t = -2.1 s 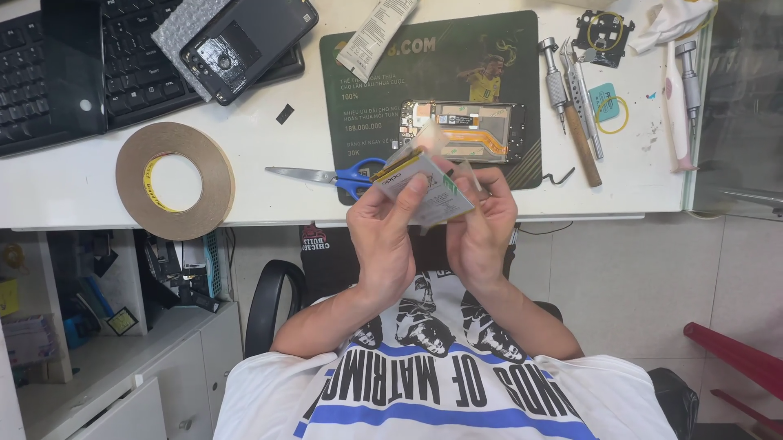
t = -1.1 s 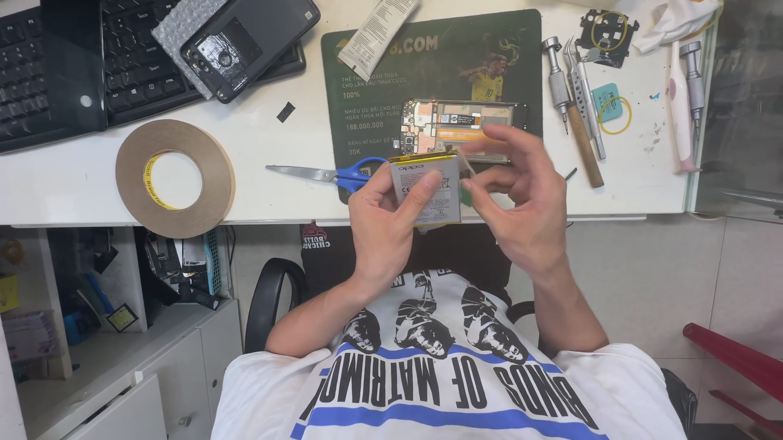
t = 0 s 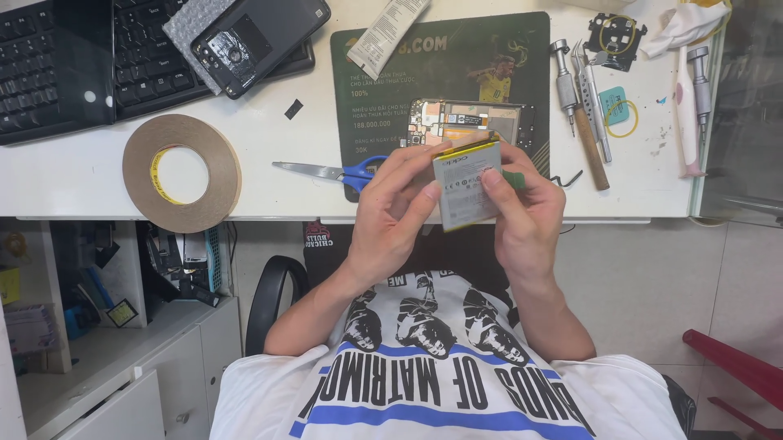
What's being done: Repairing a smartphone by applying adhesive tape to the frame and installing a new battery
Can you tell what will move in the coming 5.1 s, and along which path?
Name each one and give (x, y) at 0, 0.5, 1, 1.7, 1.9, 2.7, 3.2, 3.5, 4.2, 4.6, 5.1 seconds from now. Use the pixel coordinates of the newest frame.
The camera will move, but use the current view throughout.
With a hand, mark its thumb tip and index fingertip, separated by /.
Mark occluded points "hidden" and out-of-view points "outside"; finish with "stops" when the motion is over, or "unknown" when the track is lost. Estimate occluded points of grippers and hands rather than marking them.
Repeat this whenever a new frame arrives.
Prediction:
silver OPPO phone battery: (469, 185) (468, 185) (469, 182) (466, 184) (466, 183) (456, 188) (455, 188) (450, 189) (464, 191) (456, 193) (468, 187)
left hand: (437, 187)/(448, 151) (434, 187)/(405, 115) (434, 183)/(446, 142) (431, 182)/(452, 157) (433, 184)/(452, 158) (444, 189)/(445, 161) (439, 187)/(440, 158) (440, 189)/(439, 159) (420, 176)/(452, 168) (433, 183)/(434, 170) (454, 211)/(452, 195)
right hand: (490, 173)/(476, 176) (488, 173)/(475, 176) (488, 171)/(476, 175) (484, 172)/(474, 176) (482, 172)/(474, 176) (493, 186)/(488, 175) (501, 175)/(491, 164) (488, 179)/(475, 176) (485, 184)/(489, 180) (478, 190)/(485, 187) (494, 184)/(498, 180)

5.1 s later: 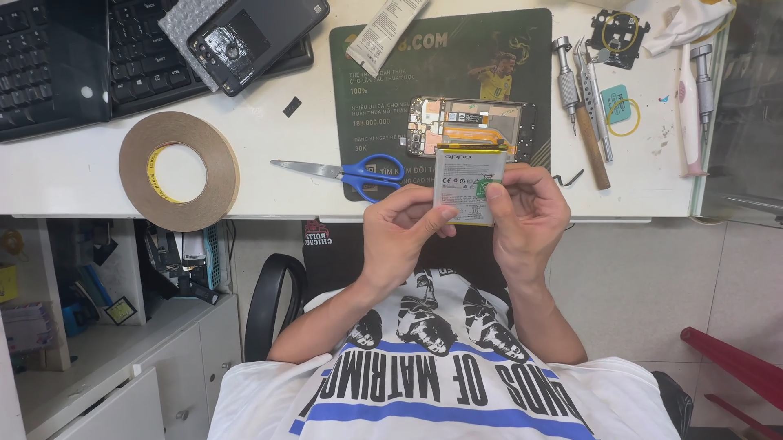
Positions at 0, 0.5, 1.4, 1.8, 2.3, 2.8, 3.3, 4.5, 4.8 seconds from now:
silver OPPO phone battery: (469, 186) (467, 197) (484, 194) (429, 176) (470, 55) (462, 52) stops
curved metal tweezers: (589, 86) (589, 86) (589, 86) (589, 86) (589, 86) (589, 86) (589, 86) (589, 86) (595, 48)
wooden-handled tool: (592, 147) (592, 147) (592, 147) (592, 147) (592, 147) (592, 147) (592, 147) (577, 148) (579, 101)
left hand: (455, 210)/(453, 194) (469, 237)/(470, 233) (496, 234)/(496, 220) (459, 201)/(451, 181) (434, 195)/(431, 157) (444, 173)/(456, 101) (450, 166)/(464, 102) (468, 166)/(481, 143) (478, 160)/(484, 144)
right hand: (495, 183)/(499, 178) (495, 195)/(500, 189) (492, 221)/(511, 187) (424, 229)/(438, 167) (472, 93)/(489, 54) (511, 71)/(507, 29) (655, 116)/(655, 110) (586, 74)/(602, 59) (595, 71)/(601, 61)

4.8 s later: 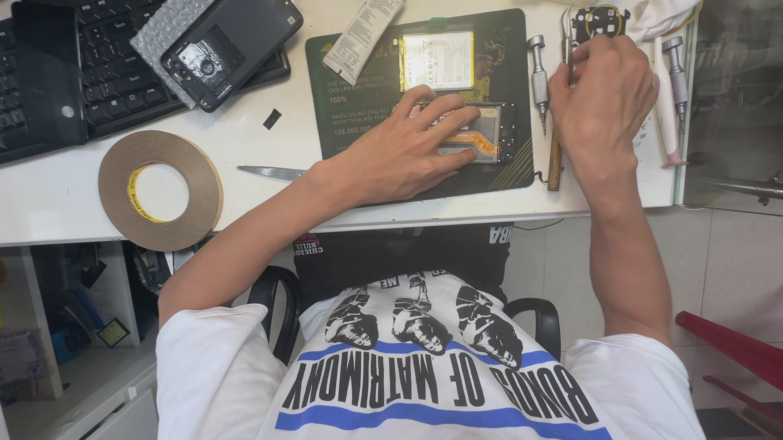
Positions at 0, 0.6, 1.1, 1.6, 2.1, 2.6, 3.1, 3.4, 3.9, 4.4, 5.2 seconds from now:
curved metal tweezers: (568, 51) (592, 124) (524, 155) stops
left hand: (461, 166)/(466, 150) (457, 161)/(462, 153) (454, 164)/(464, 156) (453, 163)/(464, 157) (454, 163)/(465, 156) (454, 163)/(464, 156) (455, 163)/(464, 157) (455, 163)/(465, 157) (456, 164)/(466, 157) (455, 164)/(467, 153) (475, 153)/(470, 151)
right hand: (572, 71)/(576, 61) (562, 137)/(542, 118) (507, 154)/(503, 155) (503, 154)/(498, 154) (504, 154)/(497, 153) (502, 155)/(495, 154) (503, 156)/(496, 152) (502, 155)/(495, 152) (501, 153)/(494, 149) (500, 153)/(492, 150) (497, 151)/(489, 144)

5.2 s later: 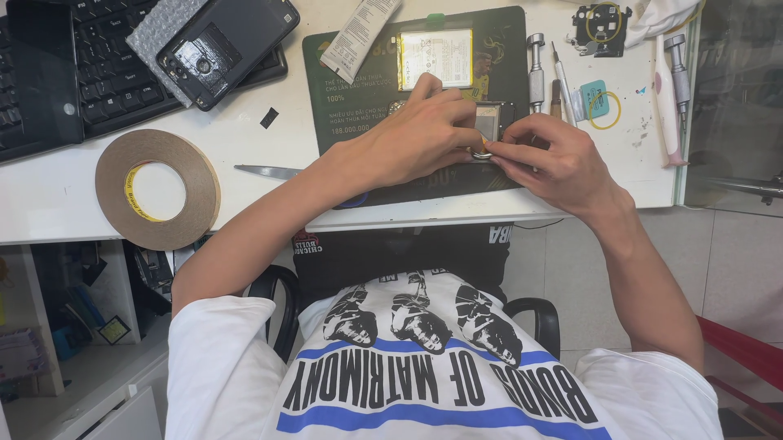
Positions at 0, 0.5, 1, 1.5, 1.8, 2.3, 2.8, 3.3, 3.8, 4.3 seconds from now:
curved metal tweezers: (515, 160) (516, 159) (525, 151) (522, 134) (512, 135) stops
tan tape backing strip: (462, 156) (465, 153) (300, 122) (204, 122) stops
left hand: (474, 153)/(469, 150) (469, 134)/(452, 140) (295, 118)/(298, 116) (391, 143)/(404, 116) (453, 167)/(461, 114) (450, 162)/(460, 114) stops
right hand: (496, 150)/(488, 143) (496, 150)/(491, 144) (504, 142)/(498, 132) (507, 124)/(504, 117) (496, 123)/(492, 120) stops

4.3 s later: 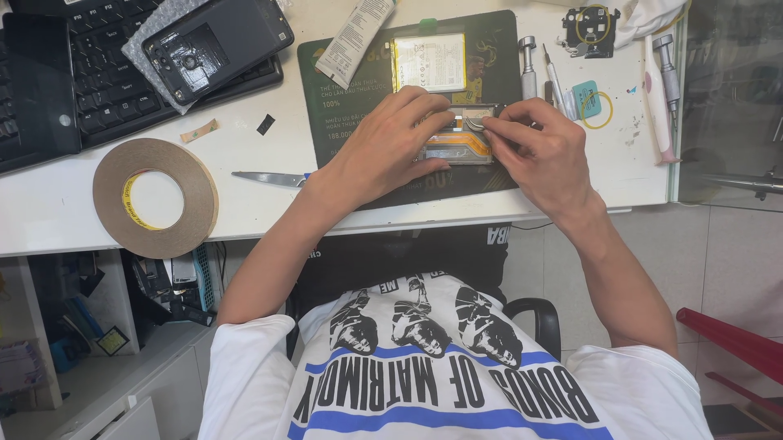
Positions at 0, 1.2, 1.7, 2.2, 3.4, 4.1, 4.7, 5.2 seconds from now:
curved metal tweezers: (507, 139) (508, 140) (512, 143) (516, 144) (508, 142) (516, 137) (527, 142) (522, 134)
tan tape backing strip: (477, 112) (477, 112) (477, 112) (477, 112) (476, 112) (480, 90) (370, 108) (280, 123)
left hand: (444, 164)/(453, 121) (444, 164)/(452, 121) (444, 164)/(452, 121) (444, 164)/(452, 121) (444, 164)/(452, 121) (451, 103)/(455, 118) (466, 95)/(460, 109) (253, 163)/(282, 131)
right hand: (492, 127)/(484, 123) (493, 127)/(487, 122) (499, 126)/(494, 122) (501, 127)/(498, 122) (491, 125)/(486, 120) (501, 122)/(496, 112) (508, 126)/(508, 117) (496, 123)/(492, 115)

